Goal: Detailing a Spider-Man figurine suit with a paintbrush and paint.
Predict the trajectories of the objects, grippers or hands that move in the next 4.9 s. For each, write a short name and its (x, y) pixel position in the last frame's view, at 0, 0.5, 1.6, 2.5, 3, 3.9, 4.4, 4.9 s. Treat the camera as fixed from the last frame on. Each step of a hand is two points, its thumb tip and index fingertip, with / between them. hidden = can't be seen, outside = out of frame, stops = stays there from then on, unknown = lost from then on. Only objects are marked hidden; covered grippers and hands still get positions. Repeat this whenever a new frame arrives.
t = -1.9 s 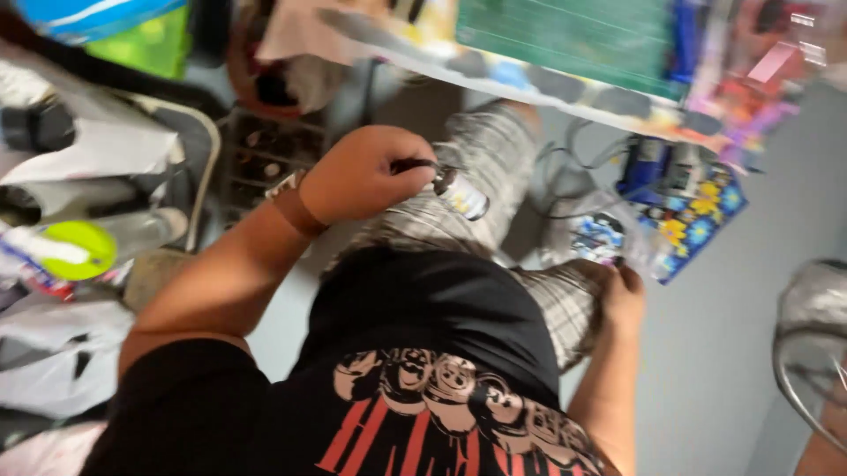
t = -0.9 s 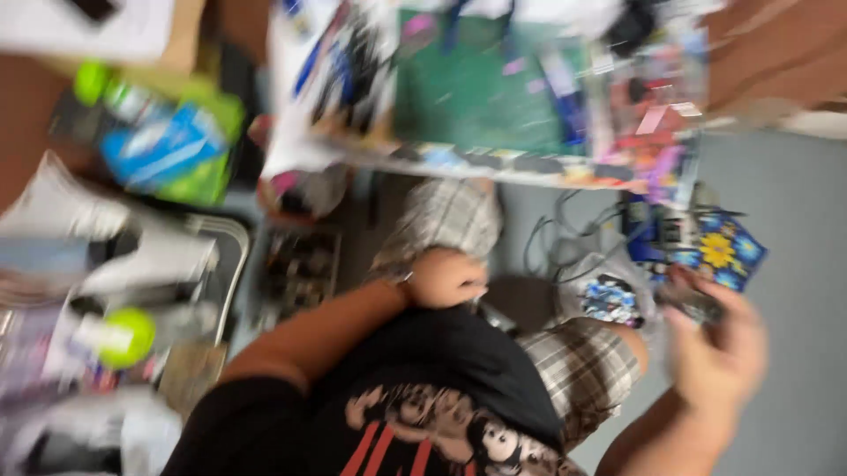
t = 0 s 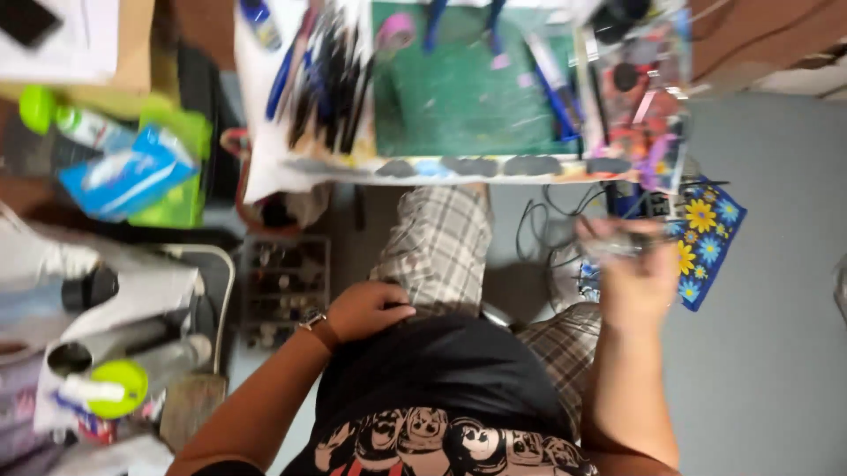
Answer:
small dark paint bottle with white label: (617, 245) (603, 274) (599, 288) (551, 281) (529, 280) (658, 347) (635, 327) (603, 294)
blue utility knife: (552, 87) (552, 87) (565, 75) (573, 200) (565, 209) (358, 23) (361, 44) (361, 44)
left hand: (415, 311)/(410, 311) (435, 296)/(416, 300) (583, 130)/(593, 133) (576, 213)/(589, 210) (571, 248)/(576, 212) (347, 57)/(338, 12) (451, 185)/(437, 190) (345, 120)/(351, 109)
right hand: (595, 254)/(628, 226) (584, 283)/(605, 259) (598, 260)/(594, 264) (564, 250)/(559, 256) (536, 254)/(532, 258) (703, 331)/(676, 330) (678, 312)/(655, 303) (636, 271)/(622, 273)

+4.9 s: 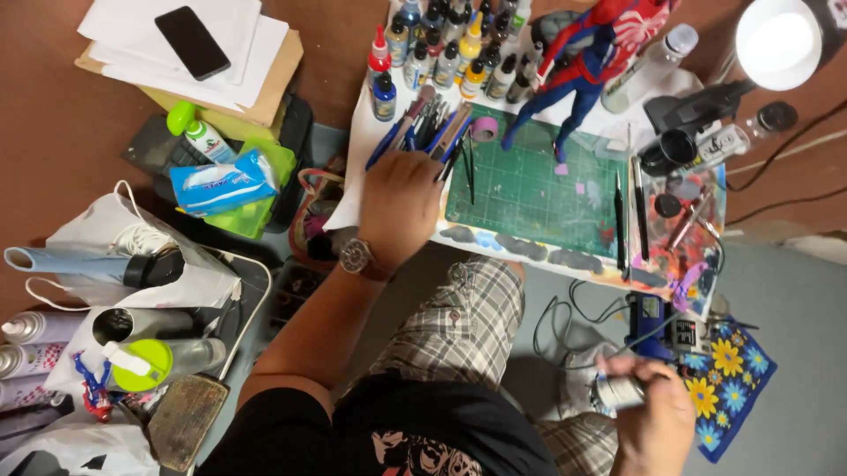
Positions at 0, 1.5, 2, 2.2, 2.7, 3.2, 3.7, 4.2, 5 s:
small dark paint bottle with white label: (619, 391) (564, 342) (574, 352) (577, 357) (573, 357) (608, 341) (659, 359) (647, 352) (544, 366)
black fine-tip paintbrush: hidden hidden hidden hidden hidden (540, 224) (603, 344) (587, 339) (546, 319)
left hand: (429, 181)/(437, 174) (407, 174)/(390, 175) (404, 178)/(390, 179) (409, 177)/(388, 175) (413, 173)/(399, 181) (478, 259)/(472, 267) (541, 349)/(534, 360) (531, 345)/(530, 357) (546, 336)/(561, 334)
right hand: (654, 376)/(640, 375) (585, 329)/(573, 324) (596, 336)/(583, 332) (600, 340)/(587, 338) (596, 341)/(581, 336) (609, 317)/(609, 310) (674, 336)/(672, 330) (665, 322)/(664, 321) (567, 331)/(540, 309)

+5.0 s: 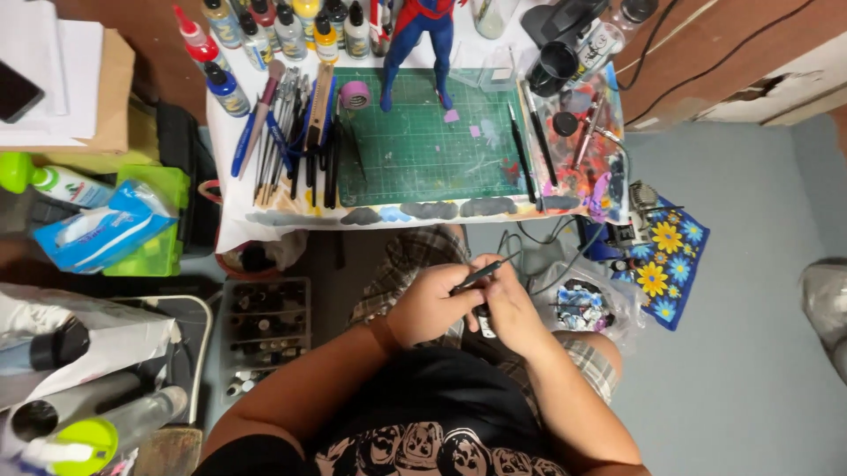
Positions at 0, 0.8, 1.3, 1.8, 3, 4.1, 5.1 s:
small dark paint bottle with white label: (486, 321) (637, 309) (538, 343) (599, 291) (557, 300) (500, 303) (446, 298)
black fine-tip paintbrush: (476, 276) (477, 282) (483, 270) (492, 278) (495, 289) (481, 257) (412, 271)
small black mixing cup: (552, 69) (552, 69) (552, 69) (552, 69) (552, 69) (552, 69) (572, 106)
left hand: (480, 293)/(493, 286) (483, 289)/(450, 302) (486, 283)/(453, 291) (496, 288)/(470, 298) (514, 299)/(493, 303) (491, 284)/(496, 274) (431, 289)/(434, 281)
right hand: (497, 282)/(472, 265) (668, 281)/(662, 290) (544, 303)/(535, 285) (628, 259)/(602, 275) (582, 263)/(565, 274) (538, 267)/(525, 221) (580, 133)/(576, 126)

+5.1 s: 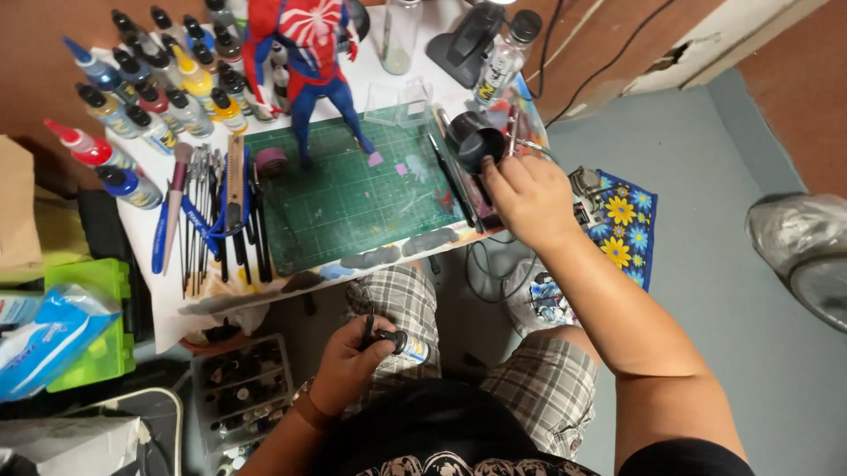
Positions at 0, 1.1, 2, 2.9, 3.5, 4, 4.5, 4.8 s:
small dark paint bottle with white label: (408, 346) (412, 350) (459, 319) (468, 324) (478, 327) (487, 286) (476, 277) (469, 272)
black fine-tip paintbrush: (368, 328) (375, 329) (440, 312) (462, 322) (459, 299) (455, 279) (437, 274) (433, 260)
small black mixing cup: (478, 143) (429, 199) stops
left hand: (391, 342)/(392, 332) (395, 346)/(400, 338) (450, 320)/(440, 305) (459, 320)/(449, 306) (470, 306)/(458, 332) (468, 285)/(446, 281) (456, 275)/(445, 259) (446, 265)/(427, 260)
right hand: (493, 165)/(487, 160) (451, 214)/(449, 205) (474, 301)/(456, 308) (471, 296)/(454, 306) (486, 329)/(477, 313) (490, 296)/(490, 270) (478, 285)/(480, 258) (467, 281)/(473, 253)

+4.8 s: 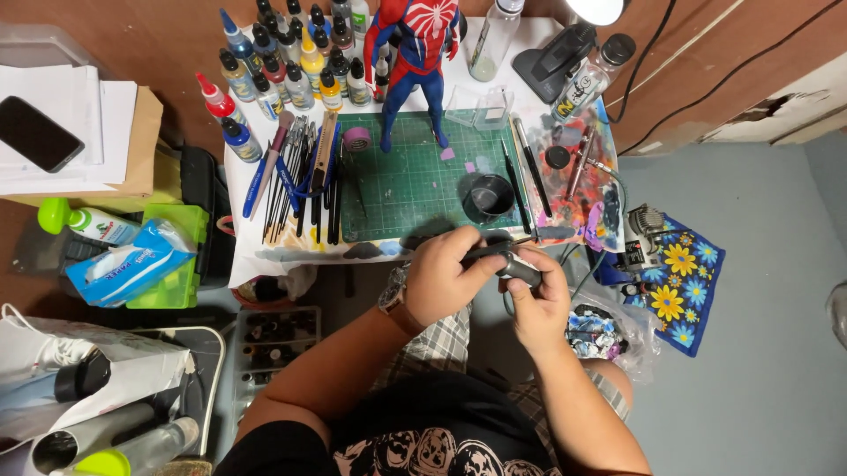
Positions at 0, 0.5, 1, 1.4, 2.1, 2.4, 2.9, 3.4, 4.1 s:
small dark paint bottle with white label: (520, 270) (510, 266) (509, 263) (512, 262) (508, 263) (505, 265) (541, 195) (533, 187) (531, 187)
black fine-tip paintbrush: (488, 250) (482, 244) (474, 252) (471, 253) (469, 250) (454, 232) (436, 219) stops
left hand: (501, 256)/(483, 249) (491, 244)/(466, 256) (484, 247)/(478, 248) (486, 257)/(491, 238) (484, 250)/(478, 248) (468, 230)/(449, 255) (446, 225)/(445, 235) stops
right hand: (515, 279)/(526, 254) (503, 275)/(519, 251) (502, 273)/(518, 250) (504, 274)/(519, 251) (498, 270)/(515, 251) (495, 271)/(515, 253) (534, 205)/(565, 178) (526, 197)/(555, 166) (525, 197)/(551, 169)

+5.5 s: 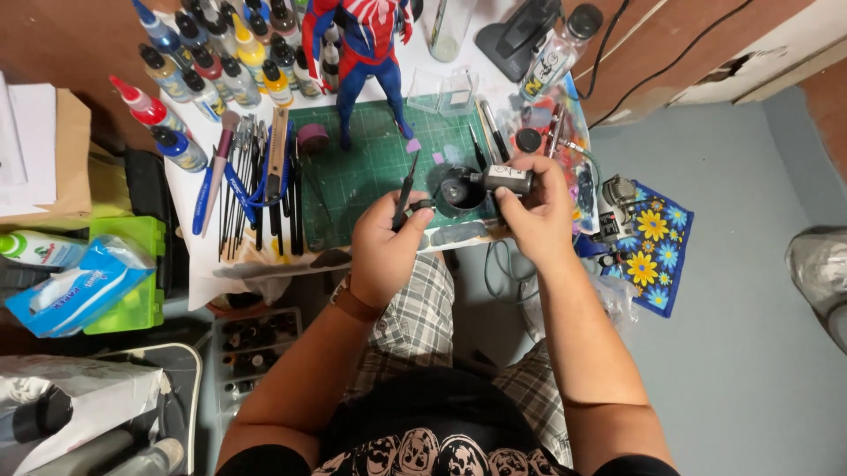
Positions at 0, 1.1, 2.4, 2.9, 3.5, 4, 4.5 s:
small dark paint bottle with white label: (506, 180) (514, 280) (534, 103) (512, 102) stops
black fine-tip paintbrush: (405, 193) (478, 255) (444, 238) (428, 242) (562, 226) (521, 177) (518, 175)
left hand: (427, 212)/(424, 200) (486, 264)/(479, 274) (439, 270)/(451, 279) (430, 273)/(446, 268) (475, 220)/(441, 181) (475, 220)/(445, 159) (477, 218)/(448, 161)
right hand: (505, 188)/(525, 166) (501, 295)/(505, 275) (519, 117)/(539, 72) (521, 108)/(546, 77) (570, 230)/(552, 216) (508, 171)/(507, 171) (500, 170)/(497, 175)

